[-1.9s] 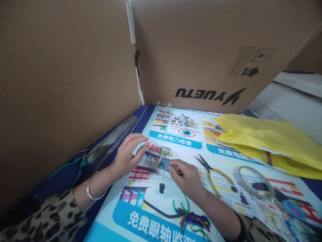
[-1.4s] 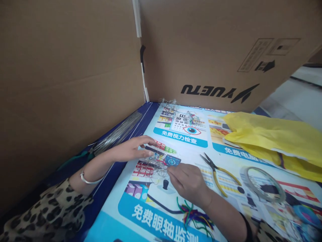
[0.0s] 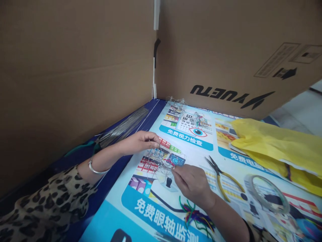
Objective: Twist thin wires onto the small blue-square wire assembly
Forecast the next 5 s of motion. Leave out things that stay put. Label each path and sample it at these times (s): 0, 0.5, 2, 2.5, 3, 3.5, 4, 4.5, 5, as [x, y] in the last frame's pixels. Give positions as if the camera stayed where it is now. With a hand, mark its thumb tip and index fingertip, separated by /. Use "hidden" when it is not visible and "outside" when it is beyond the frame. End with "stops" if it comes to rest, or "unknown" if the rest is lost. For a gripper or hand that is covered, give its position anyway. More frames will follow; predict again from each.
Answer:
small silver wire assembly: [162, 160] [162, 159] [163, 159] [162, 158] [166, 156] [172, 147] [180, 145] stops
left hand: [159, 146]/[159, 148] [160, 147]/[159, 149] [159, 147]/[158, 150] [158, 146]/[158, 150] [159, 143]/[159, 146] [166, 133]/[167, 137] [174, 128]/[176, 132] [173, 129]/[176, 132] [175, 128]/[179, 131]
right hand: [175, 172]/[173, 170] [177, 168]/[174, 167] [176, 168]/[174, 167] [176, 169]/[174, 167] [178, 166]/[176, 166] [186, 158]/[182, 157] [191, 154]/[188, 154] [191, 154]/[189, 157] [189, 155]/[188, 158]

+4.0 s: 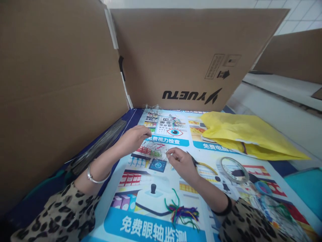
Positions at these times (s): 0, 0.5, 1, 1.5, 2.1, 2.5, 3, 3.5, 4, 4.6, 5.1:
small silver wire assembly: [156, 149] [156, 149] [156, 150] [160, 144] [159, 146] [160, 146] [159, 148] [159, 153] [157, 158] [152, 162] [151, 158]
left hand: [147, 135]/[151, 138] [147, 135]/[151, 138] [148, 134]/[153, 137] [149, 136]/[152, 135] [149, 137]/[152, 137] [147, 138]/[151, 139] [152, 140]/[154, 139] [149, 140]/[158, 139] [153, 145]/[156, 145] [154, 144]/[156, 145] [146, 139]/[155, 140]
right hand: [168, 155]/[167, 156] [168, 155]/[167, 158] [166, 156]/[166, 159] [170, 149]/[169, 150] [169, 151]/[169, 152] [169, 152]/[168, 154] [169, 153]/[167, 155] [167, 155]/[166, 157] [166, 155]/[164, 157] [158, 156]/[159, 159] [157, 153]/[159, 155]

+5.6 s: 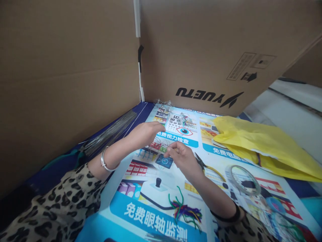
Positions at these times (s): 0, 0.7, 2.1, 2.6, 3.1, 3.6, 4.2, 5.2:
left hand: [154, 131]/[164, 132] [156, 132]/[163, 136] [147, 145]/[150, 144] [146, 144]/[148, 145] [144, 143]/[147, 145] [144, 142]/[146, 144] [142, 141]/[144, 141] [143, 138]/[144, 135]

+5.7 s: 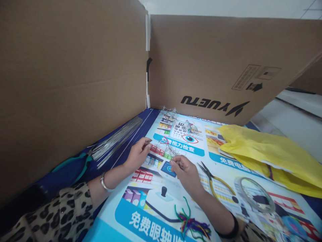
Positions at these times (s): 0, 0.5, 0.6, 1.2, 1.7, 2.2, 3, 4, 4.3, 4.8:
left hand: [150, 145]/[152, 142] [151, 145]/[153, 143] [151, 146]/[154, 144] [153, 147]/[155, 146] [161, 155]/[165, 153] [163, 152]/[165, 153] [158, 150]/[161, 152] [157, 146]/[158, 148] stops

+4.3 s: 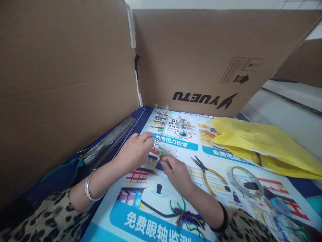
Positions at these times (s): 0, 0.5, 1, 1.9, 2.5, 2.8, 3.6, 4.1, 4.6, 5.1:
left hand: [147, 144]/[150, 147] [147, 143]/[151, 146] [147, 145]/[152, 149] [145, 147]/[147, 149] [143, 147]/[148, 148] [145, 146]/[151, 148] [145, 148]/[146, 149] [145, 148]/[146, 149] [144, 150]/[151, 145] [143, 148]/[150, 146]
right hand: [163, 162]/[161, 162] [165, 160]/[164, 160] [166, 160]/[164, 160] [164, 164]/[163, 165] [165, 164]/[164, 165] [170, 161]/[166, 160] [165, 165]/[163, 164] stops

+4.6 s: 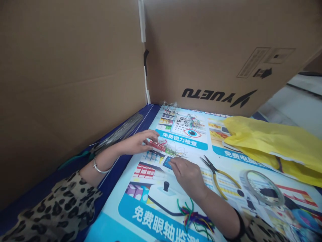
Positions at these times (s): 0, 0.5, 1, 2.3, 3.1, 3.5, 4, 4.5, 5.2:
left hand: [152, 147]/[159, 142] [151, 145]/[158, 143] [153, 145]/[159, 146] [155, 142]/[159, 145] [154, 141]/[159, 143] [154, 142]/[160, 143] [155, 144]/[160, 147] [158, 146]/[162, 148] [159, 146]/[165, 147]

